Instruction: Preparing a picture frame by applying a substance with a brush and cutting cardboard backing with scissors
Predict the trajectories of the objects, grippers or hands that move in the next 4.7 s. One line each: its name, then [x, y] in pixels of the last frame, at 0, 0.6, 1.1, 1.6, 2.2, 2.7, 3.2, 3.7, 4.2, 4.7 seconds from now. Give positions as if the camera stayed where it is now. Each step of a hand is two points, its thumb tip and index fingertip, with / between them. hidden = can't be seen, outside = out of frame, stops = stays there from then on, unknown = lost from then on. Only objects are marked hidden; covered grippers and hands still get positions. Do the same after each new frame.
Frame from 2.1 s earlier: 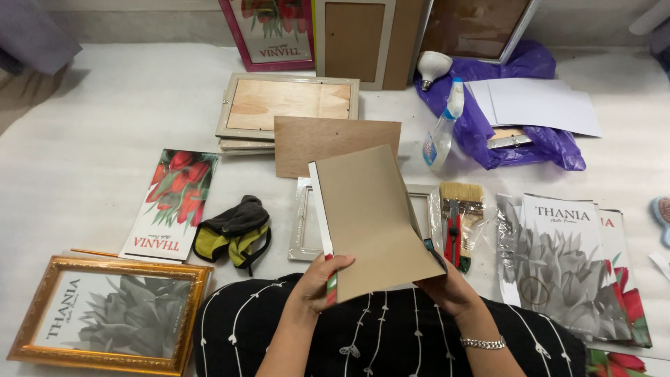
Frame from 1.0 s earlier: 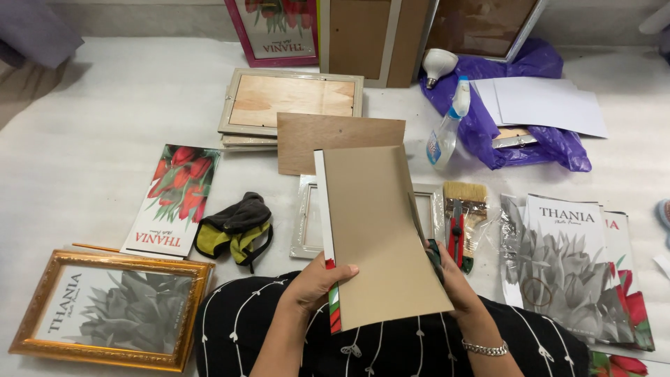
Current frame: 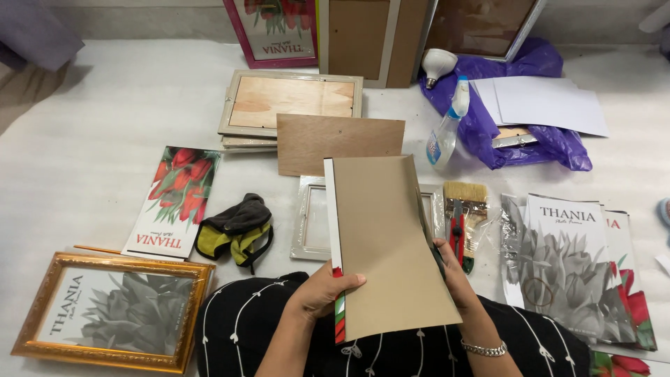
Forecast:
tan cardboard sheet: [385, 247] [386, 247] [390, 257] [397, 264] [399, 269] [405, 276] [402, 276] [400, 283] [391, 278] [382, 275]
left hand: [359, 281]/[365, 271] [360, 282]/[365, 272] [360, 278]/[363, 271] [360, 249]/[358, 230] [365, 259]/[361, 245] [368, 266]/[367, 251] [366, 266]/[366, 251] [369, 271]/[368, 257] [365, 270]/[364, 258] [363, 270]/[361, 260]
right hand: [429, 259]/[429, 244] [423, 265]/[428, 244] [426, 256]/[432, 245] [422, 255]/[421, 244] [432, 252]/[431, 242] [437, 251]/[436, 241] [431, 255]/[438, 243] [432, 248]/[439, 242] [426, 243]/[436, 240] [420, 239]/[429, 239]

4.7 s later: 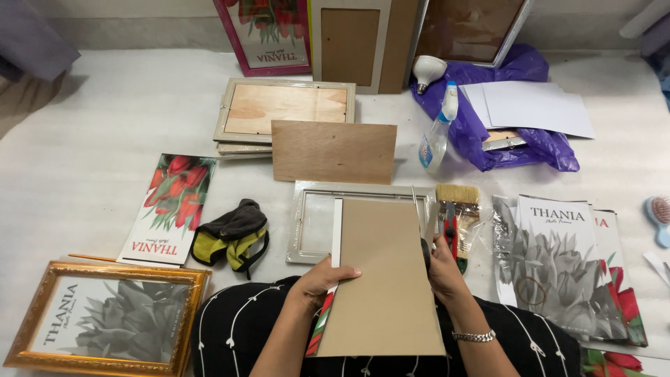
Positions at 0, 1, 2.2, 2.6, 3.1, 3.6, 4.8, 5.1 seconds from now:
tan cardboard sheet: [377, 278] [340, 237] [318, 261] [327, 266] [348, 255] [355, 233] [303, 176] [309, 181]
black-handled scissors: [424, 237] [553, 203] [395, 248] [395, 248] [427, 232] [440, 224] [373, 263] [373, 258]
left hand: [358, 273]/[356, 263] [320, 244]/[324, 240] [364, 232]/[361, 231] [362, 238]/[358, 232] [373, 228]/[363, 207] [387, 283]/[379, 255] [332, 234]/[330, 233] [341, 241]/[340, 237]
right hand: [414, 241]/[423, 241] [539, 197]/[582, 192] [400, 251]/[397, 233] [406, 254]/[396, 232] [408, 239]/[419, 230] [415, 238]/[421, 227] [367, 284]/[362, 275] [369, 283]/[365, 277]

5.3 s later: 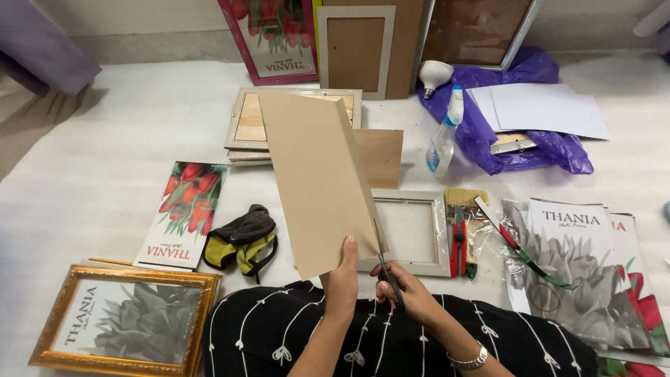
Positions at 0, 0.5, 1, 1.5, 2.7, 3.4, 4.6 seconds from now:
tan cardboard sheet: [319, 183] [319, 183] [315, 182] [316, 182] [331, 188] [342, 195] [352, 203]
black-handled scissors: [382, 259] [383, 258] [382, 257] [382, 257] [391, 261] [399, 259] [404, 253]
left hand: [350, 241]/[352, 239] [350, 240]/[351, 238] [348, 238]/[350, 237] [347, 237]/[348, 235] [357, 247]/[357, 243] [365, 257]/[367, 255] [371, 267]/[369, 259]
right hand: [377, 283]/[373, 276] [380, 281]/[374, 276] [378, 282]/[374, 275] [378, 285]/[374, 276] [386, 278]/[390, 261] [392, 273]/[394, 255] [399, 267]/[394, 253]

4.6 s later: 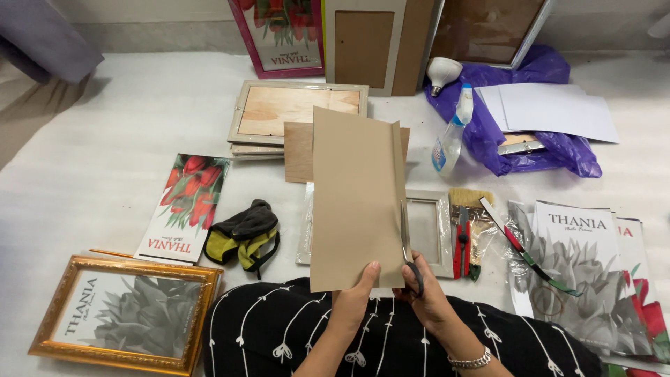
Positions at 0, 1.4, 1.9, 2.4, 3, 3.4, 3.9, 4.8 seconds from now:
tan cardboard sheet: [356, 201] [366, 209] [353, 226] [359, 231] [363, 235] [362, 231] [370, 243] [379, 254]
black-handled scissors: [407, 253] [419, 242] [419, 251] [422, 250] [419, 242] [416, 234] [419, 241] [425, 246]
left hand: [374, 267]/[372, 259] [366, 313]/[364, 276] [337, 246]/[335, 229] [333, 242]/[338, 231] [341, 248]/[342, 240] [341, 248]/[342, 235] [346, 257]/[348, 243] [352, 267]/[355, 253]
right hand: [402, 268]/[397, 253] [418, 261]/[410, 243] [421, 276]/[412, 254] [417, 267]/[410, 245] [412, 273]/[414, 247] [409, 274]/[417, 249] [411, 265]/[414, 250] [418, 264]/[423, 248]

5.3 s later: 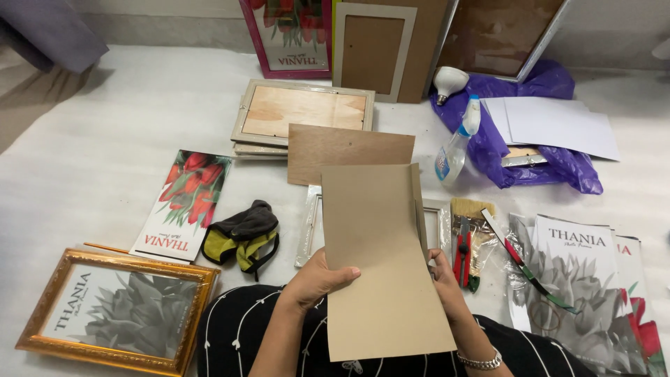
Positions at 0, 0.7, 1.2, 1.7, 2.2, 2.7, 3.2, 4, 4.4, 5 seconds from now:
tan cardboard sheet: [383, 262] [387, 274] [388, 277] [388, 278] [390, 283] [389, 284] [393, 288] stops
black-handled scissors: [426, 251] [430, 258] [433, 248] [433, 249] [439, 246] [439, 248] [447, 243] [450, 240] stops
left hand: [356, 273]/[355, 258] [357, 283]/[360, 264] [360, 287]/[364, 270] [361, 288]/[364, 269] [362, 297]/[369, 277] [363, 296]/[368, 275] [365, 303]/[372, 282] [365, 302]/[373, 281] [364, 299]/[371, 279] [361, 303]/[370, 287]
right hand: [413, 276]/[423, 261] [418, 271]/[429, 258] [417, 265]/[426, 252] [419, 264]/[435, 258] [428, 258]/[432, 247] [431, 260]/[438, 256] [433, 255]/[440, 251] [440, 252]/[449, 253] [438, 255]/[438, 244] [440, 255]/[445, 245]

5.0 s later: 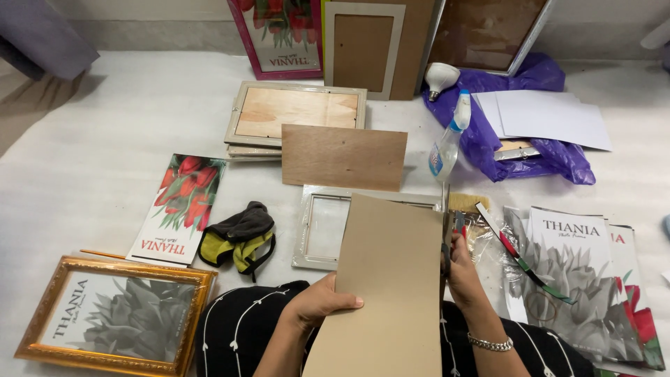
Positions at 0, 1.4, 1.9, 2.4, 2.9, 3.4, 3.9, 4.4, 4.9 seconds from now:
tan cardboard sheet: [385, 291] [357, 268] stops
black-handled scissors: [446, 237] [544, 215] [523, 210] [504, 242] [505, 235] stops
red, green and white printed strip: [514, 252] [514, 252] [514, 252] [514, 252] [514, 252] [514, 252] [519, 221] [523, 198] [521, 196]
white cardboard strip with red end: hidden hidden [570, 277] [570, 277] [560, 280] [558, 283] [566, 312] [560, 306] [566, 322]
left hand: [356, 303]/[365, 287] [340, 278]/[343, 266] stops
right hand: [433, 252]/[439, 242] [526, 230]/[539, 208] [507, 230]/[517, 215] [493, 247]/[505, 251] [508, 244]/[510, 247] [501, 258]/[502, 239] [520, 237]/[526, 232] [503, 233]/[517, 233] [501, 241]/[523, 242]

